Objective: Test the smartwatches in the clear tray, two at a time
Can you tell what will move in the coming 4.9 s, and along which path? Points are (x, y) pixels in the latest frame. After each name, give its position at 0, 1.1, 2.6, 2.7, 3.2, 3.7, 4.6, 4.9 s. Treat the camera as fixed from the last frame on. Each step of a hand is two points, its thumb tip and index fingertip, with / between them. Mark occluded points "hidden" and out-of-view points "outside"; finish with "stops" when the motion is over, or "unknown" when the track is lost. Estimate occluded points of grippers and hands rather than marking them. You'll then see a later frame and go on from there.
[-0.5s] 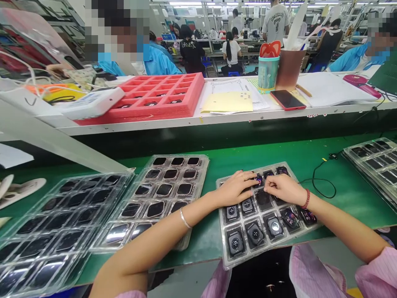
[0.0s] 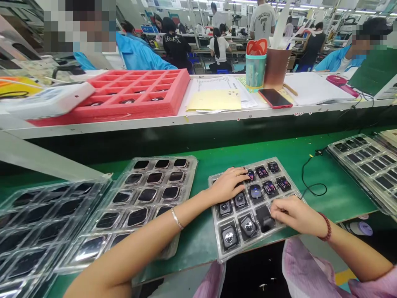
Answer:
black charging cable: (310, 184) (309, 182) hidden hidden hidden hidden (298, 181) (299, 182)
left hand: (245, 187)/(251, 179) (229, 181)/(234, 173) unknown
right hand: (272, 214)/(276, 223) (273, 207)/(278, 210) unknown

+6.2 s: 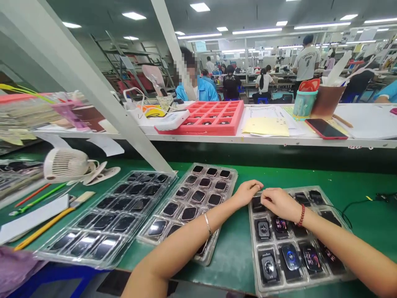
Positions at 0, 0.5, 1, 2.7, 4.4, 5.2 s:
clear plastic tray of smartwatches: (300, 233) (300, 233) (300, 233) (300, 233) (304, 229) (308, 216)
black charging cable: (345, 211) (337, 211) (339, 219) hidden (376, 242) outside
black smartwatch: (259, 204) (260, 205) (259, 166) stops
black smartwatch: (263, 228) (263, 228) (263, 229) (265, 225) (260, 178) (260, 178)
black smartwatch: (269, 267) (269, 267) (269, 267) (270, 265) (262, 194) (262, 194)
left hand: (260, 186)/(264, 188) (259, 185)/(262, 187) (260, 187)/(263, 188) (267, 276)/(274, 243) (266, 261)/(257, 223) (257, 225)/(256, 194)
right hand: (263, 199)/(264, 206) (262, 197)/(267, 204) (271, 228)/(275, 236) (283, 255)/(282, 263) (306, 232)/(303, 231) unknown

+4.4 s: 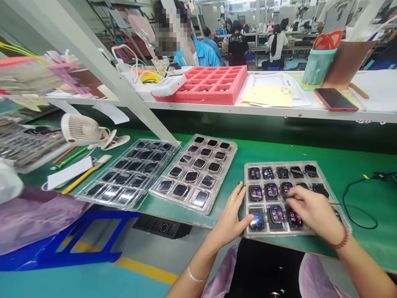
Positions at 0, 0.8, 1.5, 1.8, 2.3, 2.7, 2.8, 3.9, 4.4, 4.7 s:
clear plastic tray of smartwatches: (290, 196) (295, 185) (283, 155) stops
black charging cable: (352, 207) (387, 186) (379, 204) (394, 194) outside (395, 200) (395, 201) (394, 208) outside outside
left hand: (253, 217)/(248, 189) (247, 189)/(249, 163) (255, 164)/(255, 150) (306, 184)/(314, 180) (315, 188)/(324, 186) (315, 190)/(323, 189) (316, 191)/(324, 189) (324, 205)/(326, 207) (312, 183)/(315, 185) (309, 178)/(314, 179)

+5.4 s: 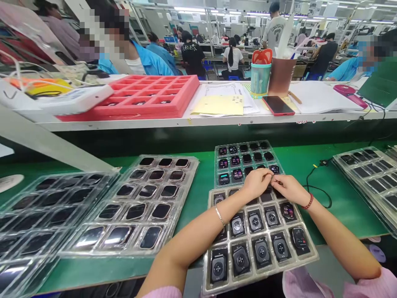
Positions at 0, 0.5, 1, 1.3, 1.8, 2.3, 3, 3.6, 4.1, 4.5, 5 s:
black charging cable: (316, 189) (314, 189) (314, 185) (313, 193) (314, 193) (318, 191) (320, 198) (324, 201) (321, 198) (319, 198) (303, 179)
black smartwatch: (280, 248) (280, 248) (280, 248) (280, 248) (280, 248) (280, 248) (283, 242) (284, 242) (285, 240) (285, 242) (285, 244)
left hand: (269, 175)/(274, 176) (268, 176)/(274, 175) (264, 182)/(269, 180) (266, 183)/(271, 181) (269, 181)/(273, 179) (268, 182)/(273, 180) (269, 183)/(272, 180) (269, 182)/(273, 180) (269, 182)/(273, 180) (269, 182)/(273, 180) (243, 176)/(248, 175)
right hand: (272, 182)/(275, 189) (272, 184)/(276, 191) (275, 189)/(275, 191) (281, 216)/(284, 223) (281, 207)/(287, 215) (279, 204)/(284, 210) (296, 245)/(300, 255) (294, 245)/(300, 255) (292, 232)/(298, 244) (291, 228)/(294, 234) (258, 186)/(261, 191)

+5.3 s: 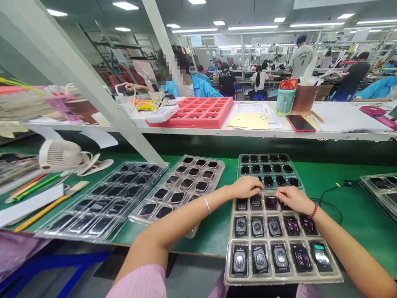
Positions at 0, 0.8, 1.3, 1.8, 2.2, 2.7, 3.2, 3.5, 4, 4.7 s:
black charging cable: (326, 200) (321, 203) (322, 203) (324, 204) (328, 216) (330, 214) (316, 206) (309, 199) (307, 194) (307, 204)
left hand: (259, 191)/(264, 191) (258, 189)/(262, 191) (257, 191)/(261, 190) (258, 191)/(261, 189) (260, 195)/(263, 196) (260, 193)/(263, 195) (258, 188)/(263, 189) (256, 183)/(261, 184) stops
right hand: (276, 194)/(279, 202) (284, 227)/(286, 234) (281, 216)/(285, 225) (282, 217)/(284, 222) (290, 262)/(297, 274) (291, 247)/(294, 255) (268, 210)/(269, 215) (261, 196)/(264, 204) (259, 196)/(264, 203) (263, 218)/(267, 228)

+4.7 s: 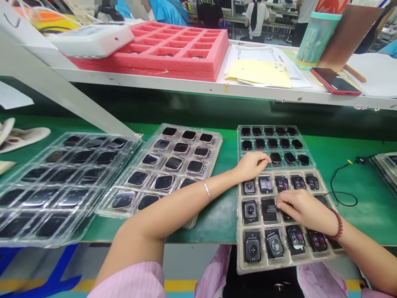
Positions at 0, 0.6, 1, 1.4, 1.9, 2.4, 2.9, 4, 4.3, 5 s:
black charging cable: (338, 192) (342, 191) (340, 201) (344, 203) (343, 201) (338, 198) (331, 185) (332, 188) (333, 188) (335, 187)
left hand: (266, 161)/(271, 164) (266, 161)/(271, 164) (266, 161)/(271, 164) (265, 161)/(271, 164) (266, 161)/(271, 164) (264, 158)/(269, 159) (261, 155)/(266, 155) stops
right hand: (279, 204)/(283, 214) (278, 196)/(282, 204) (284, 249)/(289, 254) (283, 226)/(291, 237) (286, 227)/(290, 236) (270, 203)/(270, 207) (259, 179)/(260, 187) (257, 203)/(260, 208) (257, 209)/(262, 218) (259, 201)/(262, 209)

